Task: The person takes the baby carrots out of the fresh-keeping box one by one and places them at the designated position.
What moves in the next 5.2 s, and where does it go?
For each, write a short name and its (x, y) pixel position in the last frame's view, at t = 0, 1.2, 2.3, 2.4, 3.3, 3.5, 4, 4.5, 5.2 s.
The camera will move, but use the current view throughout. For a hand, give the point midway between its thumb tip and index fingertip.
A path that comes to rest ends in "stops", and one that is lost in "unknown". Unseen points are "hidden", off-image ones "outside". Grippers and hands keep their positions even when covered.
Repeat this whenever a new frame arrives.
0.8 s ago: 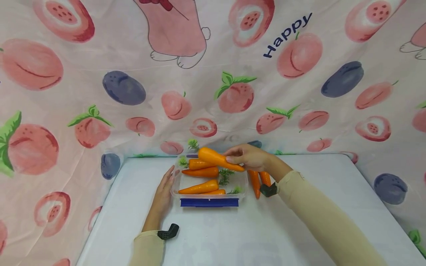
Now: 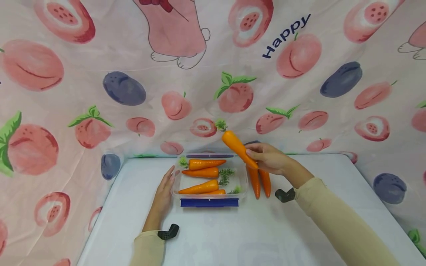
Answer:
orange carrot with green top: (238, 147) (267, 149) (279, 163) (279, 163) (278, 168) (278, 169) (276, 172) stops
right hand: (243, 151) (269, 151) (281, 164) (281, 165) (280, 169) (279, 170) (278, 173) stops

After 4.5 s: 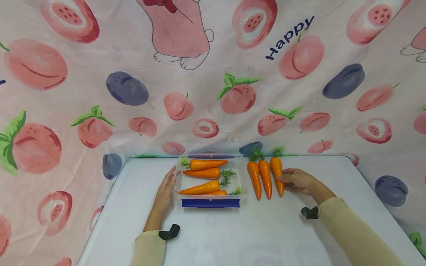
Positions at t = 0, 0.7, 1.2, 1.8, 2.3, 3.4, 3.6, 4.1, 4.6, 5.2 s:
right hand: (279, 175) (278, 176) (277, 176) (277, 177) (278, 176) (276, 166) (273, 165) (264, 162) (248, 161) (225, 161)

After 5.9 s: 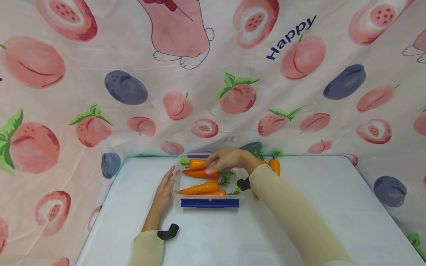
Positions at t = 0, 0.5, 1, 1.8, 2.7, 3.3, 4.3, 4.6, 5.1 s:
orange carrot with green top: (202, 188) (202, 188) (202, 188) (203, 188) (205, 188) (207, 184) (211, 175) (212, 173) (217, 167)
right hand: (207, 169) (202, 176) (200, 181) (201, 186) (206, 187) (211, 183) (215, 173) (217, 168) (224, 165)

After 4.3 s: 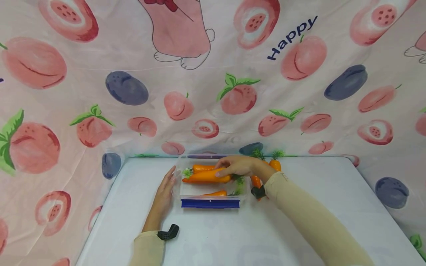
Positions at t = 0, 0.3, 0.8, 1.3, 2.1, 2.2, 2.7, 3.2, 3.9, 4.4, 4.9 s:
orange carrot with green top: (212, 176) (213, 174) (218, 168) (225, 162) (242, 160) (245, 160) (256, 159) (264, 161) (281, 165) (290, 168) (293, 170)
right hand: (216, 173) (218, 168) (224, 166) (235, 159) (253, 156) (255, 154) (265, 152) (274, 152) (290, 149) (296, 151) (296, 155)

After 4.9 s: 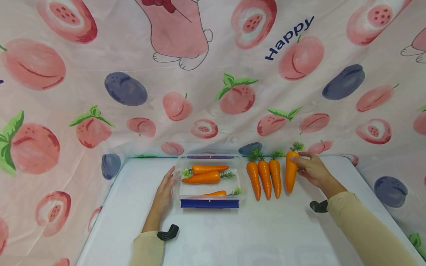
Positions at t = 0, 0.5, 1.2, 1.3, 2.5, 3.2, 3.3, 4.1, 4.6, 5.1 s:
orange carrot with green top: (292, 170) (291, 171) (287, 175) (287, 175) (287, 179) (287, 180) (286, 180) (284, 176) stops
right hand: (295, 154) (291, 157) (289, 159) (289, 159) (288, 163) (289, 164) (289, 164) (288, 157) (278, 153) (264, 156)

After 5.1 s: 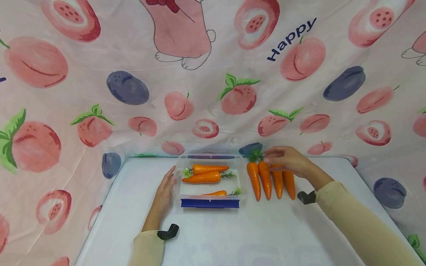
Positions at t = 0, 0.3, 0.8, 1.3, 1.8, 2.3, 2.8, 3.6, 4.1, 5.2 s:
orange carrot with green top: (216, 194) (216, 194) (216, 194) (216, 194) (216, 194) (216, 194) (216, 194) (215, 193) (213, 191) (220, 179)
right hand: (265, 156) (256, 157) (239, 160) (223, 169) (216, 177) (211, 184) (209, 189) (211, 193) (213, 191) (224, 176)

